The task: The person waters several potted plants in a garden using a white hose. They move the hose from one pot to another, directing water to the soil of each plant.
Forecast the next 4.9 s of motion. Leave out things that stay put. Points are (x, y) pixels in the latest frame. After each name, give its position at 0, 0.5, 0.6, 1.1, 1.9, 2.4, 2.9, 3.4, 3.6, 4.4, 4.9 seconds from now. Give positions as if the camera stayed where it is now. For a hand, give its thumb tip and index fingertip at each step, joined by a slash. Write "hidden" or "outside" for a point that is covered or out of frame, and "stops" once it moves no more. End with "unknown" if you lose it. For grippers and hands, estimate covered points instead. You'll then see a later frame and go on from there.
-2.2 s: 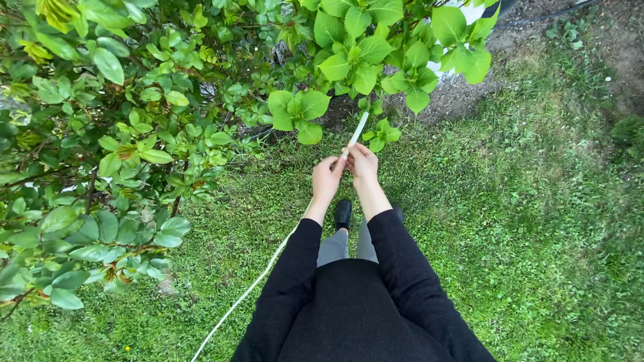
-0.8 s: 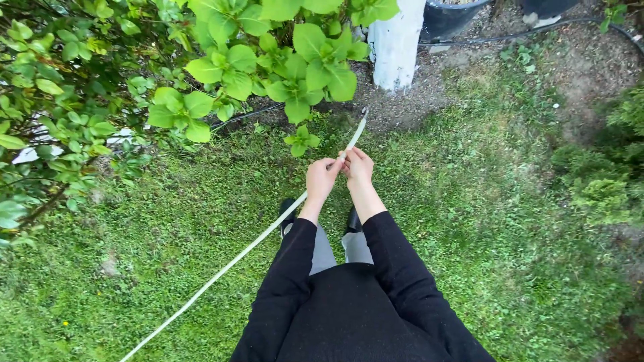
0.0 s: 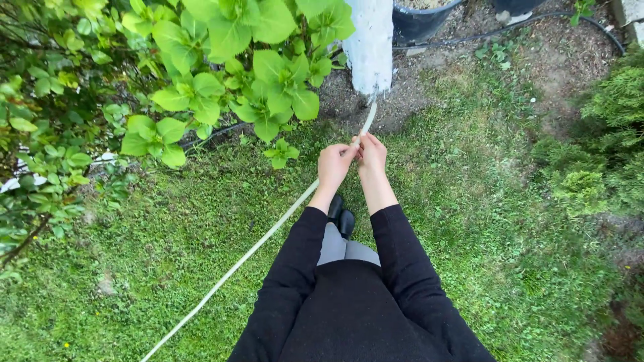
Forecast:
white garden hose: (277, 226) (293, 209) (296, 209) (329, 204) (371, 193) (369, 196) (353, 200) (347, 204) (343, 204) stops
left hand: (357, 145)/(354, 152) (370, 127)/(367, 137) (374, 125)/(370, 134) (410, 116)/(403, 128) (473, 100)/(464, 113) (473, 102)/(464, 115) (445, 115)/(439, 125) (426, 120)/(422, 130) (421, 118)/(416, 127) (413, 112)/(409, 123) (417, 117)/(412, 127)
right hand: (364, 133)/(360, 130) (374, 119)/(370, 116) (377, 118)/(372, 115) (406, 109)/(400, 108) (459, 94)/(452, 94) (460, 96)/(452, 95) (434, 108)/(426, 107) (417, 113)/(410, 111) (411, 111)/(404, 110) (405, 106)/(398, 104) (410, 110)/(403, 108)

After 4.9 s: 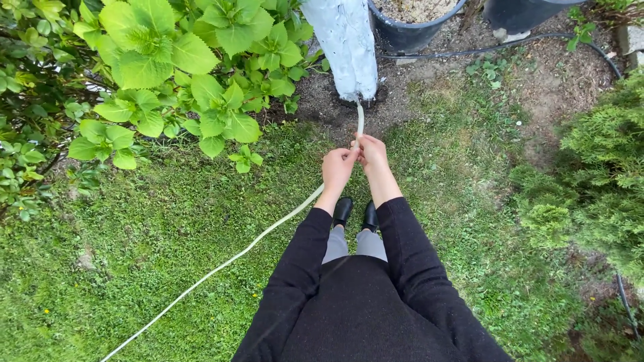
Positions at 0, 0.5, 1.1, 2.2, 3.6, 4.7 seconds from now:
white garden hose: (277, 224) (288, 222) (288, 221) (349, 191) (462, 101) (626, 2)
left hand: (357, 149)/(354, 157) (372, 153)/(367, 162) (374, 156)/(372, 169) (440, 120)/(433, 137) outside/(586, 2) outside
right hand: (360, 136)/(354, 133) (375, 141)/(371, 138) (395, 129)/(389, 129) (447, 90)/(446, 81) outside outside

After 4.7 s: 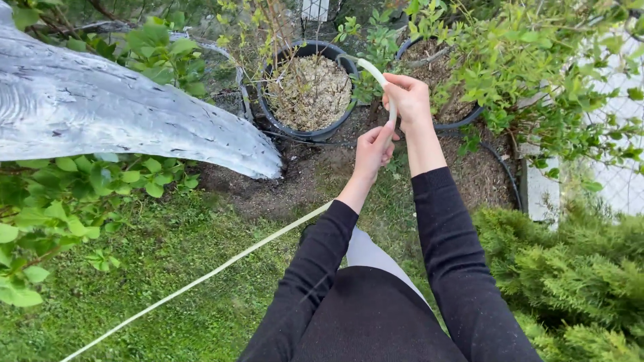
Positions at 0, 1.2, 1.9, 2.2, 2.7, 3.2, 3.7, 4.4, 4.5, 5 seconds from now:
white garden hose: (287, 229) (252, 193) (249, 210) (250, 199) (253, 204) (256, 204) (257, 205) (252, 206) (252, 206) (256, 203)
left hand: (389, 124)/(395, 140) (323, 114)/(326, 120) (299, 124)/(304, 133) (302, 121)/(310, 129) (305, 122)/(311, 130) (305, 124)/(310, 131) stops
right hand: (385, 85)/(382, 76) (323, 90)/(324, 82) (309, 115)/(308, 111) (305, 115)/(302, 115) stops

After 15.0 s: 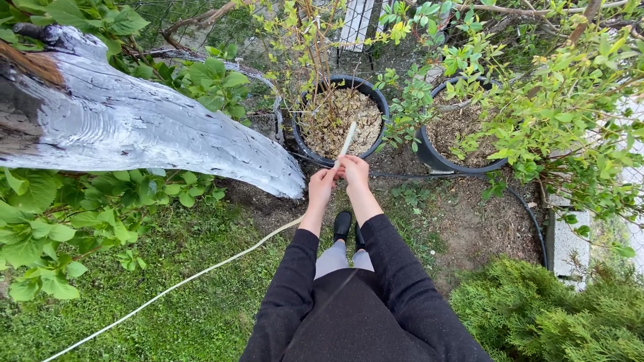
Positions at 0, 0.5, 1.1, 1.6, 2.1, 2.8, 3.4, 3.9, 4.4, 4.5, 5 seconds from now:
white garden hose: (278, 230) (274, 230) (275, 230) (276, 231) (276, 231) (280, 231) (281, 231) (279, 234) (273, 243) (271, 244) (263, 246)
left hand: (335, 168)/(338, 177) (331, 167)/(335, 177) (332, 167)/(336, 176) (335, 169)/(337, 179) (337, 170)/(342, 177) (342, 171)/(345, 178) (342, 173)/(346, 179) (345, 177)/(349, 183) (340, 188)/(344, 195) (338, 190)/(342, 196) (328, 191)/(333, 199)
right hand: (341, 157)/(340, 155) (338, 156)/(338, 154) (339, 156)/(337, 154) (341, 158)/(339, 156) (344, 158)/(343, 158) (349, 158)/(347, 158) (351, 158)/(348, 160) (353, 163)/(351, 164) (347, 173)/(346, 173) (345, 176)/(344, 175) (333, 176)/(335, 177)

